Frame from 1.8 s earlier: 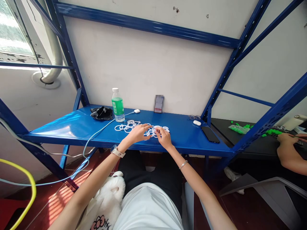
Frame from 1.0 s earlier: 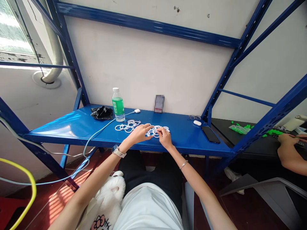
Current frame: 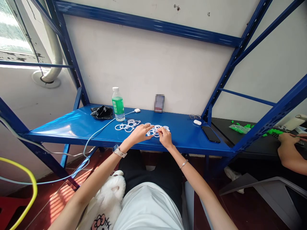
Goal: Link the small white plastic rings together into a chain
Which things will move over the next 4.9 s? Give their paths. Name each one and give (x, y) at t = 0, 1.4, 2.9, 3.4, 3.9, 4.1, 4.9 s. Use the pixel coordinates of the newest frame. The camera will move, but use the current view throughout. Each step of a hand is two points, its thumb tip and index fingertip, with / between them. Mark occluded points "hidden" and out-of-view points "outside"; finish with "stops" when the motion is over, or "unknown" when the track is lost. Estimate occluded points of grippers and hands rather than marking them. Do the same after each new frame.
left hand: (154, 134)/(155, 126) (149, 131)/(150, 123) (150, 131)/(151, 133) (151, 131)/(151, 132) (152, 132)/(154, 123) (152, 131)/(153, 124) (152, 133)/(152, 126)

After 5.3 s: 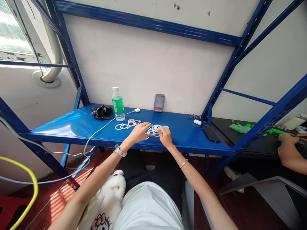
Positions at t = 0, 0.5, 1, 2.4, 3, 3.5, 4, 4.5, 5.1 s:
small white plastic ring: (123, 126) (123, 126) (123, 126) hidden (139, 128) (144, 129) hidden hidden hidden
left hand: (152, 133)/(153, 127) (152, 133)/(153, 126) (148, 130)/(148, 125) (133, 122)/(136, 122) (140, 123)/(142, 123) (148, 127)/(147, 127) (154, 132)/(154, 131) (154, 135)/(155, 127) (156, 135)/(157, 128)

